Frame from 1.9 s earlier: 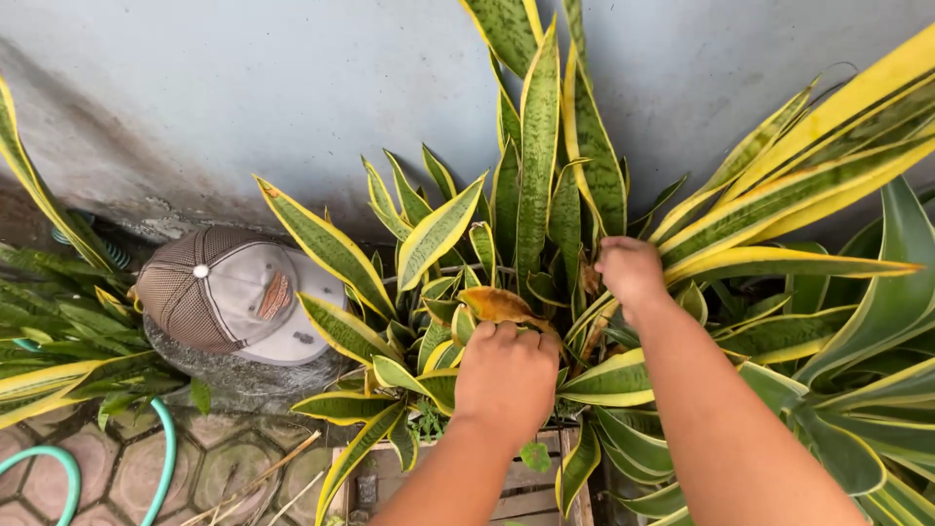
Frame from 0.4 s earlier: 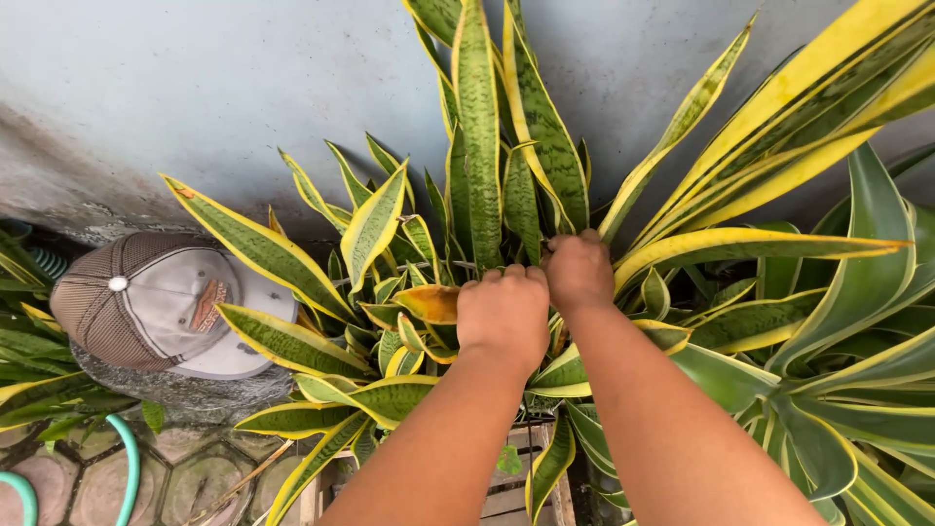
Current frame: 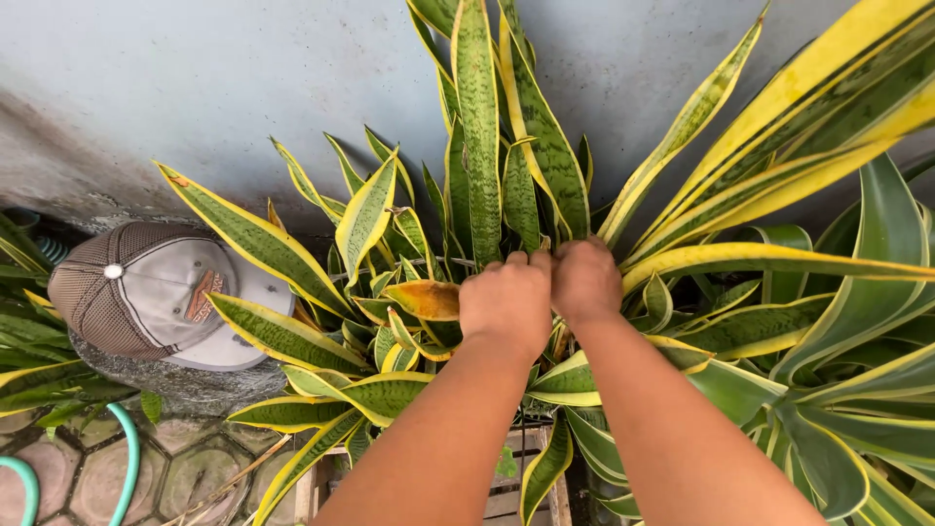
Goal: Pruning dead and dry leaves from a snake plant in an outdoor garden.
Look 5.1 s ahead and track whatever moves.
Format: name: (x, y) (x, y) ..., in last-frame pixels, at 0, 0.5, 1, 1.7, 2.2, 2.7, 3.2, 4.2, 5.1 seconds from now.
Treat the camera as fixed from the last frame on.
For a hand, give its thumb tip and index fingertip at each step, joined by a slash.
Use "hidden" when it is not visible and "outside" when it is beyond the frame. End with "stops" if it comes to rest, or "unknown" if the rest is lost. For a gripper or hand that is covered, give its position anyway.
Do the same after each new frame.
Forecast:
left hand: (522, 298)/(529, 265) (568, 278)/(570, 231) (524, 264)/(529, 277) (546, 274)/(547, 279) (552, 279)/(549, 284) (565, 280)/(558, 275) (479, 296)/(482, 289) (466, 315)/(472, 303) (516, 380)/(518, 372)
right hand: (560, 260)/(552, 266) (604, 217)/(583, 228) (585, 234)/(590, 238) (555, 245)/(539, 263) (544, 250)/(535, 270) (552, 245)/(548, 268) (517, 221)/(518, 238) (479, 363)/(474, 326) (527, 411)/(515, 417)

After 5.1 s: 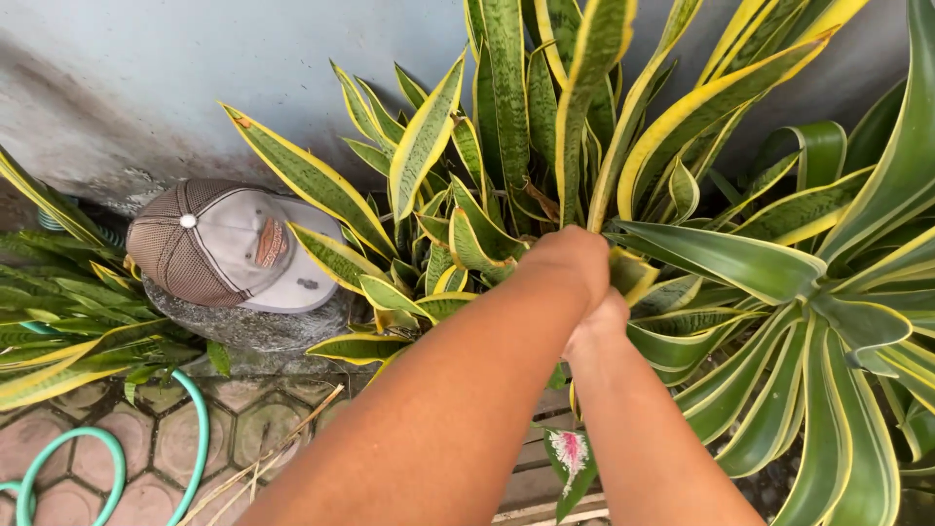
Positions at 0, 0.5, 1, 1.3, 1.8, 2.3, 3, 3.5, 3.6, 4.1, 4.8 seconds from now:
long dry brown snake plant leaf: (328, 170) (328, 170) (328, 170) (328, 170) (328, 170) (328, 170) (328, 170) hidden hidden hidden (244, 71)
left hand: (576, 298)/(576, 292) (598, 310)/(582, 302) (283, 245)/(302, 237) (298, 253)/(312, 239) (425, 247)/(422, 207) (404, 245)/(399, 238) (418, 257)/(413, 249) (404, 199)/(414, 189) (407, 188)/(410, 186) (367, 182)/(381, 190) outside/(42, 178)
right hand: (585, 331)/(576, 336) (616, 307)/(588, 317) (479, 319)/(454, 311) (416, 284)/(400, 266) (560, 346)/(537, 303) (439, 294)/(424, 263) (531, 347)/(512, 321) (451, 279)/(438, 265) (405, 247)/(410, 234) (401, 172)/(381, 182) (172, 68)/(166, 100)

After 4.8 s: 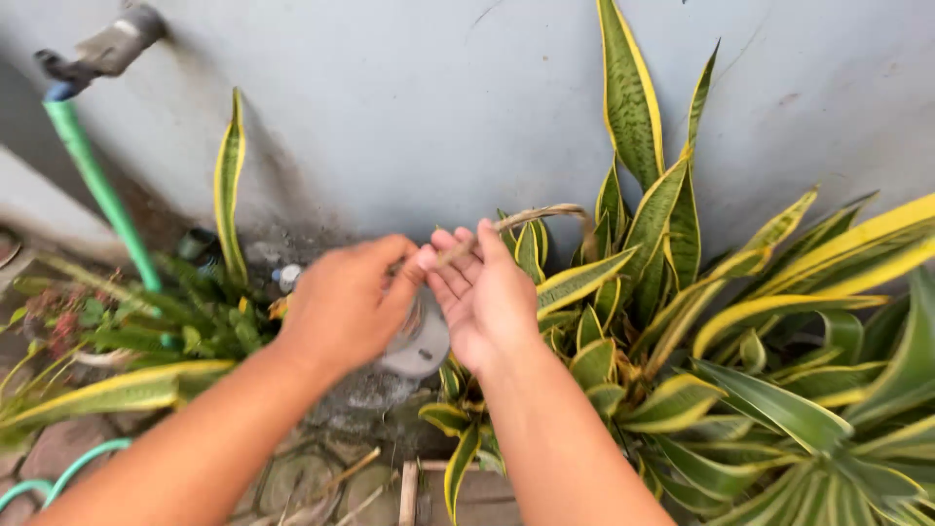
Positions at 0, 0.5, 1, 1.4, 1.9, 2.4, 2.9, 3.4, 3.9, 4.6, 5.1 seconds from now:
long dry brown snake plant leaf: (504, 224) (387, 290) (433, 369) (384, 414) outside outside outside hidden hidden hidden hidden
left hand: (419, 263)/(414, 270) (155, 353)/(159, 365) outside/(220, 497) outside outside outside outside outside outside outside outside
right hand: (490, 223)/(463, 233) (571, 230)/(547, 240) (494, 350)/(473, 354) (435, 392)/(414, 397) outside/(338, 524) outside outside outside outside outside outside

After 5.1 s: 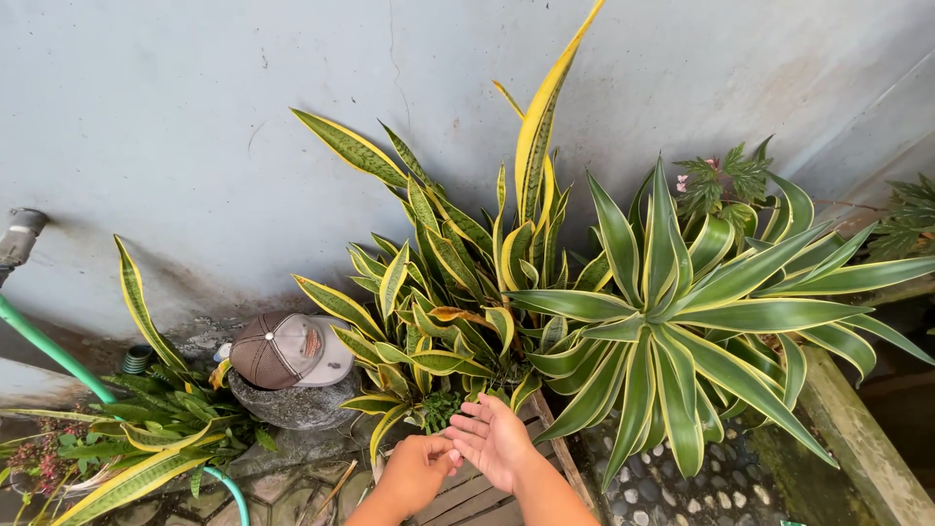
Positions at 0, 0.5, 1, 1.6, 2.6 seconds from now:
left hand: (450, 462)/(459, 463) (351, 438)/(360, 421) (335, 434)/(341, 424) (329, 411)/(332, 403) (379, 406)/(374, 412)
right hand: (485, 397)/(461, 408) (490, 443)/(486, 425) (467, 442)/(467, 439) (414, 474)/(411, 477) (397, 464)/(400, 471)

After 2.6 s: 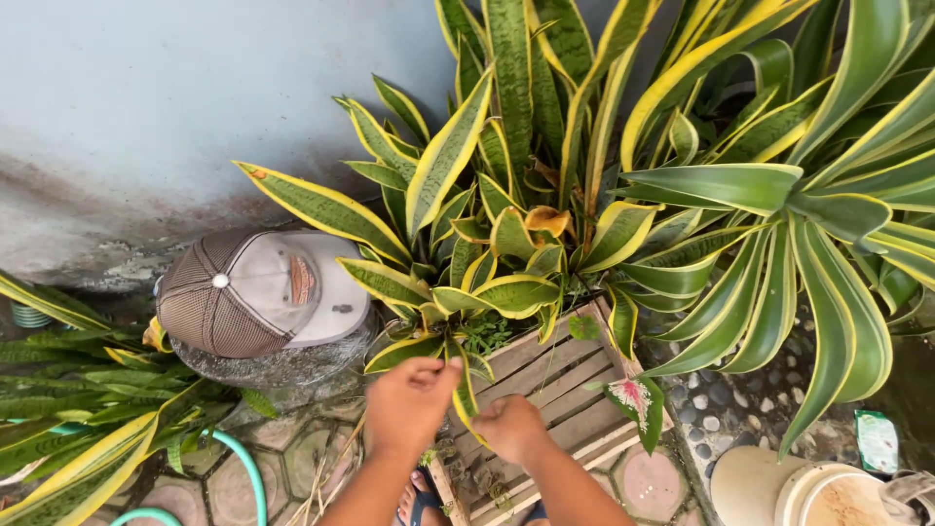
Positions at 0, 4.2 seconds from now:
left hand: (455, 368)/(444, 373) (439, 166)/(430, 144)
right hand: (480, 426)/(483, 431) (559, 222)/(547, 159)

